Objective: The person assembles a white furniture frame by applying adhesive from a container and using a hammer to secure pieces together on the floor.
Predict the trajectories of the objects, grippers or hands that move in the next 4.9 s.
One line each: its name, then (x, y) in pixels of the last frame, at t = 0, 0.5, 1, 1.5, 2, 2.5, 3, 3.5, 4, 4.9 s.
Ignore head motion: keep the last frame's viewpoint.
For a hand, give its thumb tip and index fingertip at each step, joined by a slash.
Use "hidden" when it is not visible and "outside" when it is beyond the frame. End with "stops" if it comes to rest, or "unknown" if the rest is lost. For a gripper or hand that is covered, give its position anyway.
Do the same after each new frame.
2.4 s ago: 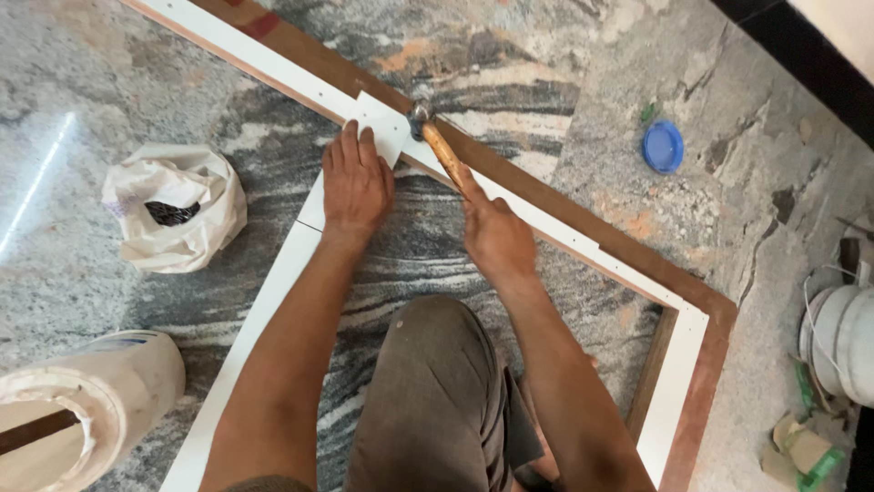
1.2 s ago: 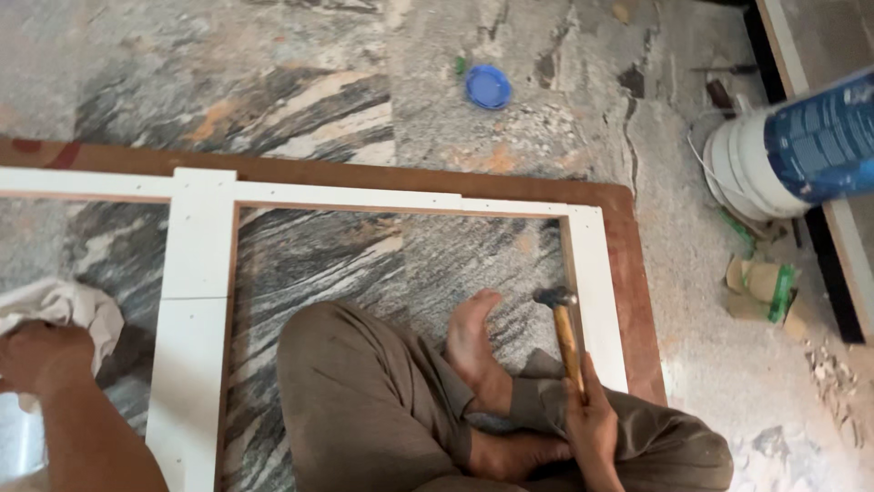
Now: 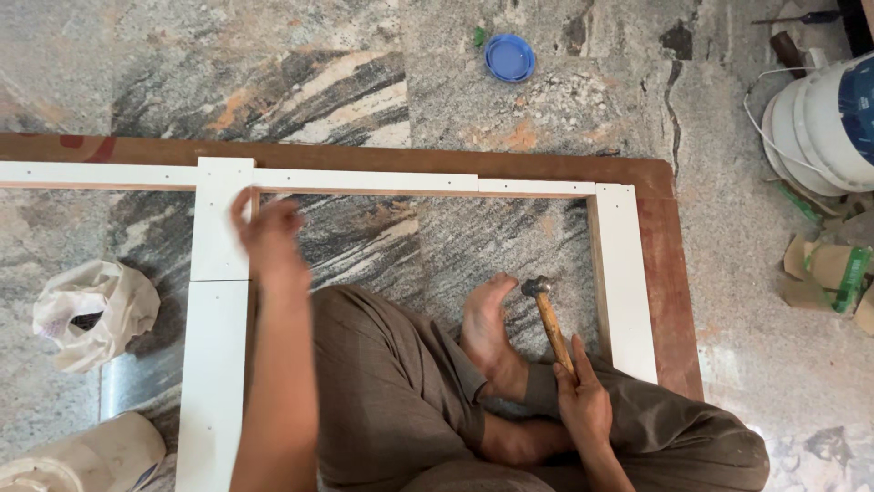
hammer with wooden handle: (550, 325) (549, 321) (542, 286) (436, 200) (402, 180) (413, 149) (410, 164) (450, 186) (410, 162) (422, 168)
small nail: hidden (347, 173) (359, 179) (367, 176) (373, 171) stops
left hand: (281, 207)/(255, 193) (362, 165)/(359, 162) (375, 172)/(371, 162) (376, 177)/(370, 152) (378, 175)/(367, 148) (326, 171)/(309, 144) (334, 160)/(290, 147) (369, 196)/(359, 171) (363, 195)/(343, 151) (361, 192)/(344, 145)
right hand: (557, 367)/(577, 337) (556, 361)/(575, 334) (546, 334)/(568, 306) (454, 250)/(466, 213) (425, 223)/(426, 189) (442, 210)/(446, 175) (435, 220)/(439, 185) (469, 237)/(476, 202) (435, 214)/(438, 178) (438, 218)/(440, 182)

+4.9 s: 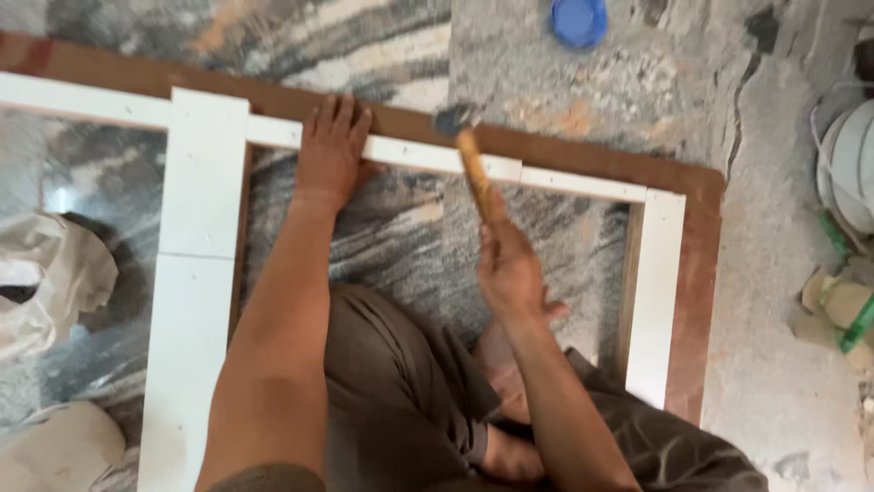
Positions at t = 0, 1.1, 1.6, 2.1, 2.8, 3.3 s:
hammer with wooden handle: (472, 164) (503, 166) (534, 170) (454, 175) (583, 305) (548, 274)
left hand: (381, 170)/(366, 108) (383, 171)/(363, 116) (382, 173)/(362, 116) (381, 173)/(362, 113) (362, 181)/(322, 127) (233, 448)/(138, 455)
right hand: (483, 228)/(495, 187) (490, 243)/(516, 210) (482, 237)/(503, 191) (451, 247)/(463, 198) (603, 345)/(607, 326) (568, 308)/(578, 285)

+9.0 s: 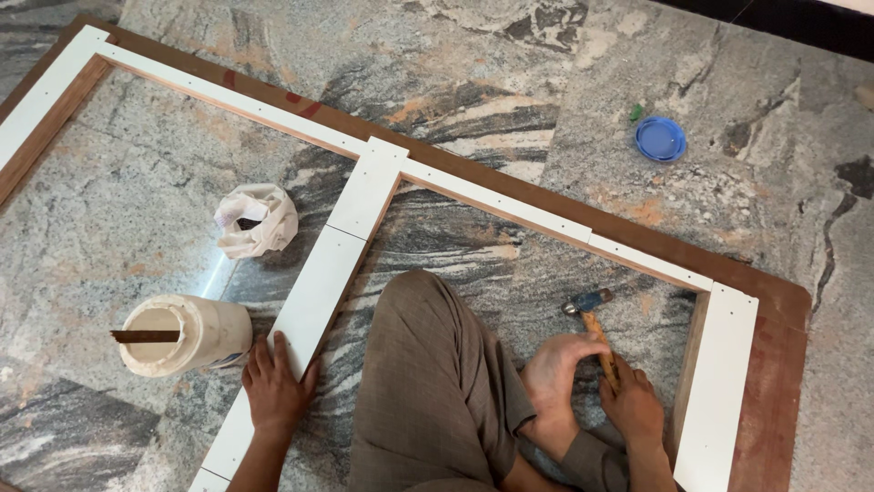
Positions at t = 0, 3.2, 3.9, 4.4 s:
right hand: (602, 382)/(616, 352) (608, 386)/(622, 358) (601, 375)/(614, 342) (544, 349)/(551, 319)

